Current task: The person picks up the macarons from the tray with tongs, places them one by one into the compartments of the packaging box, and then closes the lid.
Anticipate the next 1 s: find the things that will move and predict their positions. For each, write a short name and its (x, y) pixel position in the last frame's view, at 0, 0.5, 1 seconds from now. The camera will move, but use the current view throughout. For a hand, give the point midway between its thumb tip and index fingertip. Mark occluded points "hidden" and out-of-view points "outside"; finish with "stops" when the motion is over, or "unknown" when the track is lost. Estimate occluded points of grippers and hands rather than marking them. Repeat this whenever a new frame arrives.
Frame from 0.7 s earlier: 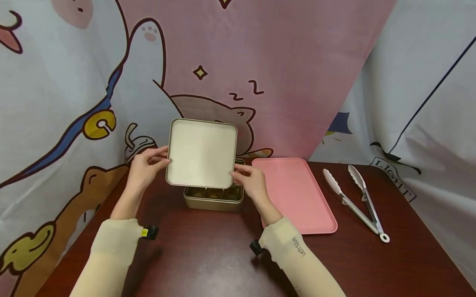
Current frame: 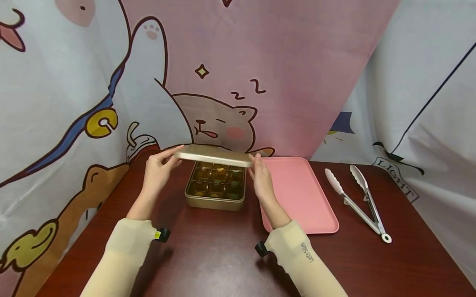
gold square tin lid: (215, 155) (216, 165) (217, 175)
left hand: (186, 151) (192, 160) (195, 171)
right hand: (259, 155) (254, 160) (249, 172)

